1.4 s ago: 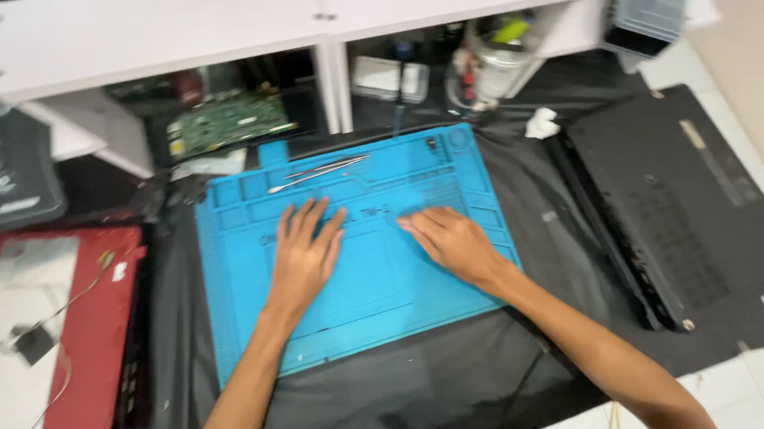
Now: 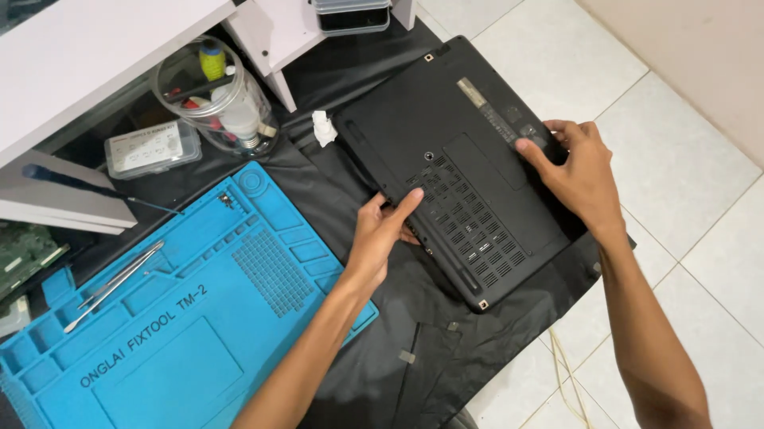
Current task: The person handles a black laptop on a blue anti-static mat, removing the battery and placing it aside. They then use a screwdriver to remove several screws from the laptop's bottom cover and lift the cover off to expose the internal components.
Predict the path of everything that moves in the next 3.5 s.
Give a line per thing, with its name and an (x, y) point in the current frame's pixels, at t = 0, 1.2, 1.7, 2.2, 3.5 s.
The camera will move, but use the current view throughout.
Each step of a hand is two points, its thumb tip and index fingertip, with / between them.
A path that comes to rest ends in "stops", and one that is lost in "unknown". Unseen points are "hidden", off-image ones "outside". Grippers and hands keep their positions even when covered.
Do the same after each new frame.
black laptop with large vent grid and long label strip: (460, 173) (418, 230) (437, 224) (453, 234) (426, 235)
black laptop with orange latch and white stickers: hidden (520, 174) (533, 187) (547, 190) (511, 186)
left hand: (415, 194)/(417, 197) (348, 251)/(336, 226) (384, 241)/(372, 216) (396, 242)/(386, 216) (352, 242)/(348, 221)
right hand: (517, 148)/(543, 132) (560, 186)/(577, 167) (562, 150)/(572, 166) (558, 154)/(560, 173) (541, 259)/(537, 238)

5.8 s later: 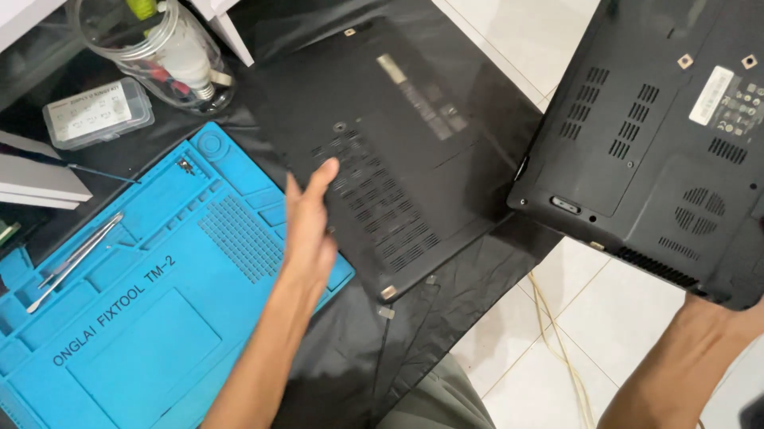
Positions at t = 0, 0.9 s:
black laptop with large vent grid and long label strip: (382, 155) (436, 61)
black laptop with orange latch and white stickers: (668, 131) (602, 91)
left hand: (332, 166)/(316, 143) (417, 101)/(405, 105)
right hand: (751, 218)/(740, 177) (679, 147)/(662, 119)

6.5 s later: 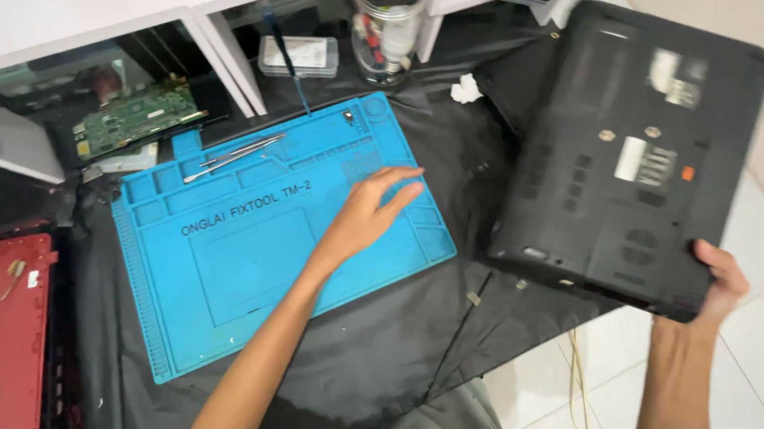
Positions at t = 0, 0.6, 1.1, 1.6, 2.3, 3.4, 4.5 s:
black laptop with orange latch and white stickers: (627, 161) (445, 192) (341, 267) (308, 249) stops
long black laptop battery with blue label: (720, 179) (540, 192) (395, 300) (315, 316) (298, 311) (298, 311) (308, 356)
left hand: (420, 192)/(418, 170) (372, 184)/(362, 181) (273, 229)/(250, 231) (311, 197)/(285, 166) (286, 271)/(288, 260) (293, 303)/(291, 290) (275, 291)/(278, 279)
right hand: (700, 254)/(681, 228) (540, 250)/(524, 215) (400, 311)/(394, 313) (322, 321)/(312, 341) (326, 343)/(313, 360) (323, 266)/(319, 260) (343, 363)/(314, 339)

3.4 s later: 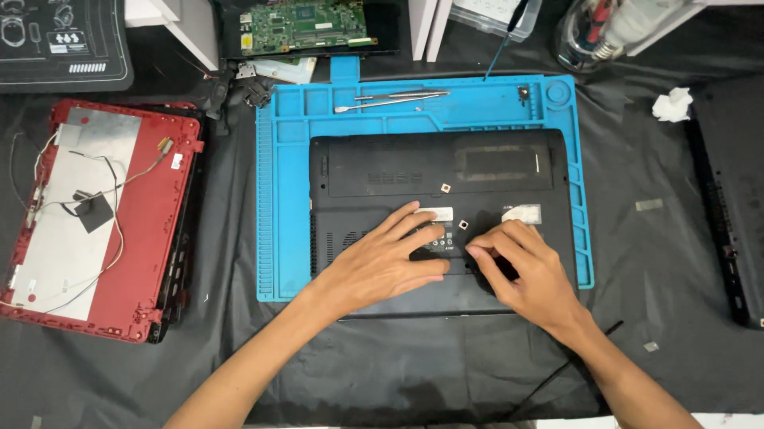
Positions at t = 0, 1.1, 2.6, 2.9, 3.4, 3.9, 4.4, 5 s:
black laptop with large vent grid and long label strip: (734, 197) (734, 197) (730, 198) (729, 203) (700, 231) (699, 274) (749, 336) (740, 342)
long black laptop battery with blue label: (444, 298) (442, 341) (740, 197) (754, 196) (706, 211) (712, 209) (726, 127) (754, 117)
left hand: (436, 281)/(438, 268) (430, 265)/(434, 253) (763, 151)/(761, 172) outside (747, 168)/(746, 180) outside (748, 103)/(736, 108) outside
right hand: (475, 253)/(475, 247) (469, 360)/(453, 328) outside outside outside outside outside outside

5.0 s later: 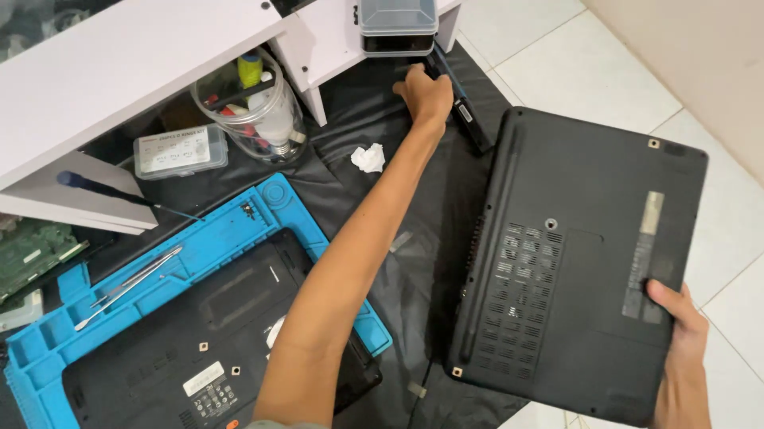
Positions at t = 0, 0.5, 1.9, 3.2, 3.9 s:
black laptop with large vent grid and long label strip: (579, 262) (512, 271) outside outside outside
long black laptop battery with blue label: (458, 101) (434, 81) stops
left hand: (441, 77)/(423, 65) (414, 142)/(429, 161) outside outside outside
right hand: (655, 284)/(639, 269) (580, 272)/(568, 257) (165, 325)/(135, 283) outside outside

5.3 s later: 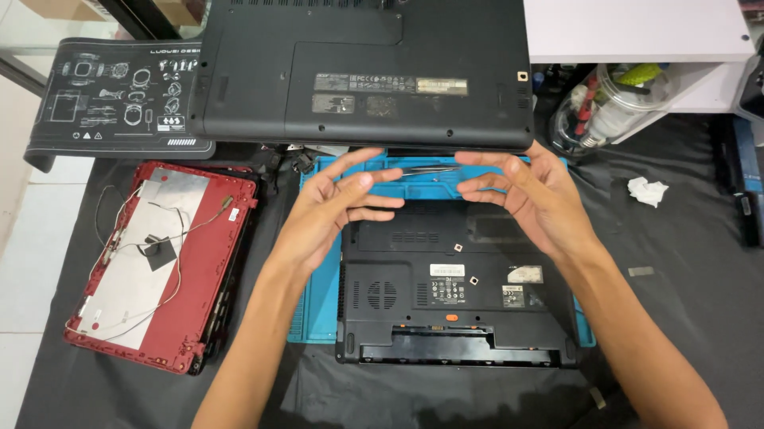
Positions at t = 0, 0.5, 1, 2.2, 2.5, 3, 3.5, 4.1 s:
black laptop with large vent grid and long label strip: (364, 57) (364, 57) (347, 89) (72, 118) (75, 108) (90, 100) (83, 92) (101, 87)
left hand: (365, 175)/(380, 151) (369, 178)/(372, 150) (299, 131)/(318, 124) (35, 176)/(64, 167) (37, 154)/(66, 152) (28, 144)/(69, 139) (33, 143)/(83, 138) (82, 122)/(108, 117)
right hand: (512, 156)/(483, 143) (549, 133)/(486, 130) (485, 135)/(461, 118) (188, 164)/(187, 142) (191, 151)/(193, 137) (192, 135)/(188, 143) (218, 149)/(226, 155) (324, 102)/(316, 43)

